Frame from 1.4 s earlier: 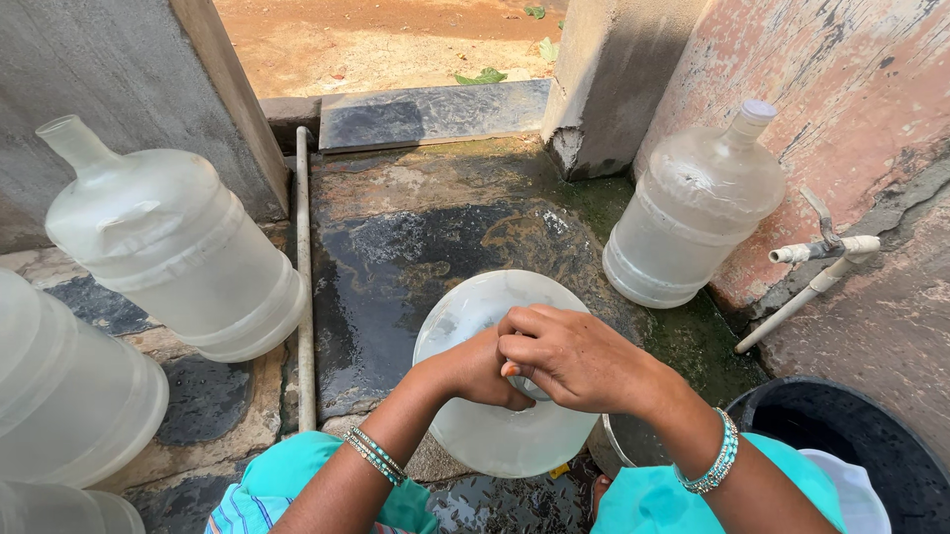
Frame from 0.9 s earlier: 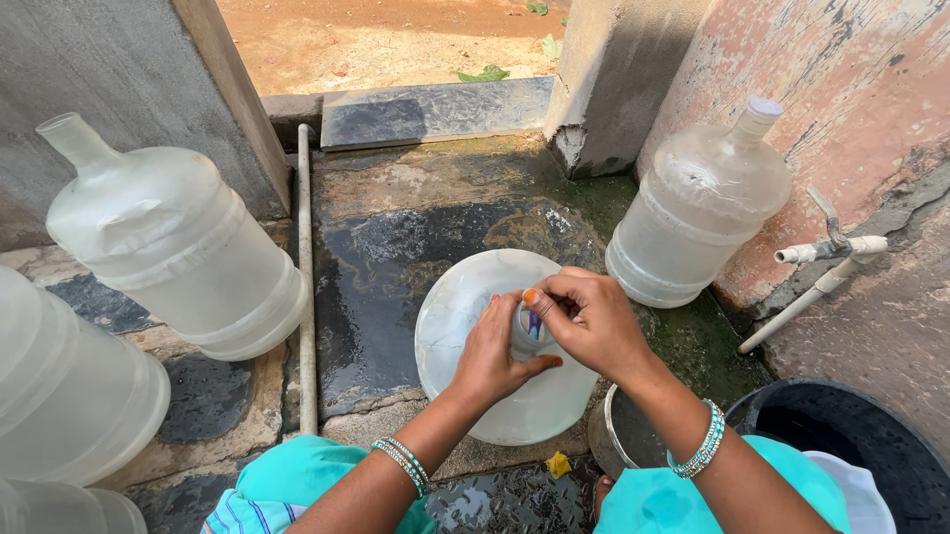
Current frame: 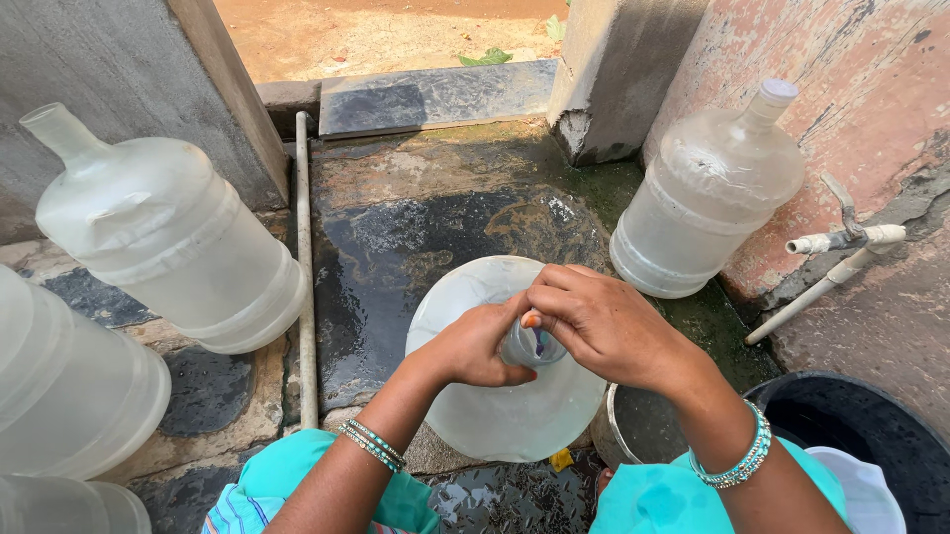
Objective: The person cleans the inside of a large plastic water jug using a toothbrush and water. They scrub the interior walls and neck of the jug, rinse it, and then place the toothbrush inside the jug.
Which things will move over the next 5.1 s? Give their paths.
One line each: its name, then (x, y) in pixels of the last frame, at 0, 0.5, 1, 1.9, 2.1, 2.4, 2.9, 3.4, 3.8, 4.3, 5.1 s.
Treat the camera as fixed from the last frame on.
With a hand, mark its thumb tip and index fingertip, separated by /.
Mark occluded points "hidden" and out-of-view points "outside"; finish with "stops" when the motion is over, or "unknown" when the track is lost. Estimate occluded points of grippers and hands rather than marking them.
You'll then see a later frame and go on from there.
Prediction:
large translucent plastic water jug: (506, 359) (496, 340) (502, 369) (509, 358) (516, 362) (509, 343) (502, 349) (516, 359) (515, 350) (510, 345) (509, 337)
purple toothbrush: (536, 338) (524, 289) (529, 349) (540, 348) (546, 354) (545, 306) (543, 318) (531, 352) (575, 320) (558, 316) (584, 310)
left hand: (532, 381)/(544, 303) (538, 333)/(517, 269) (515, 397)/(541, 332) (526, 388)/(540, 331) (524, 394)/(544, 337) (540, 366)/(546, 291) (527, 374)/(544, 302) (526, 390)/(540, 349) (528, 374)/(555, 319) (526, 366)/(549, 312) (556, 355)/(548, 304)
right hand: (541, 323)/(533, 312) (548, 255)/(535, 261) (525, 313)/(525, 326) (541, 330)/(537, 325) (541, 327)/(541, 326) (564, 269)/(550, 284) (560, 275)/(549, 297) (543, 338)/(544, 330) (597, 267)/(589, 288) (587, 272)/(576, 285) (615, 281)/(590, 292)

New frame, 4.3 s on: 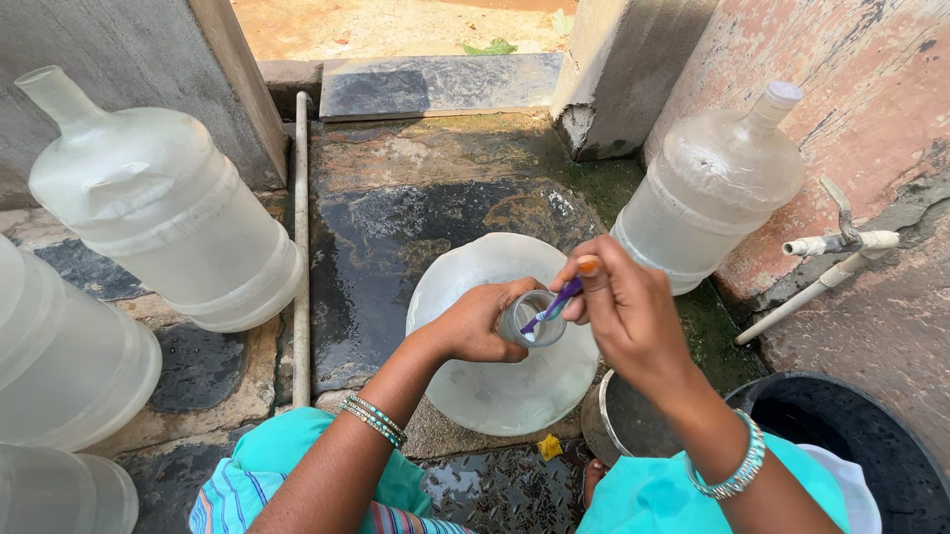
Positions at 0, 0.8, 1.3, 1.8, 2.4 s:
purple toothbrush: (555, 306) (582, 300) (584, 297) (563, 296) (589, 304)
left hand: (520, 355)/(545, 304) (550, 346)/(544, 295) (545, 346)/(537, 295) (547, 346)/(536, 296) (564, 347)/(555, 294)
right hand: (587, 263)/(574, 276) (615, 272)/(588, 283) (616, 261)/(592, 274) (579, 275)/(566, 281) (605, 288)/(594, 290)

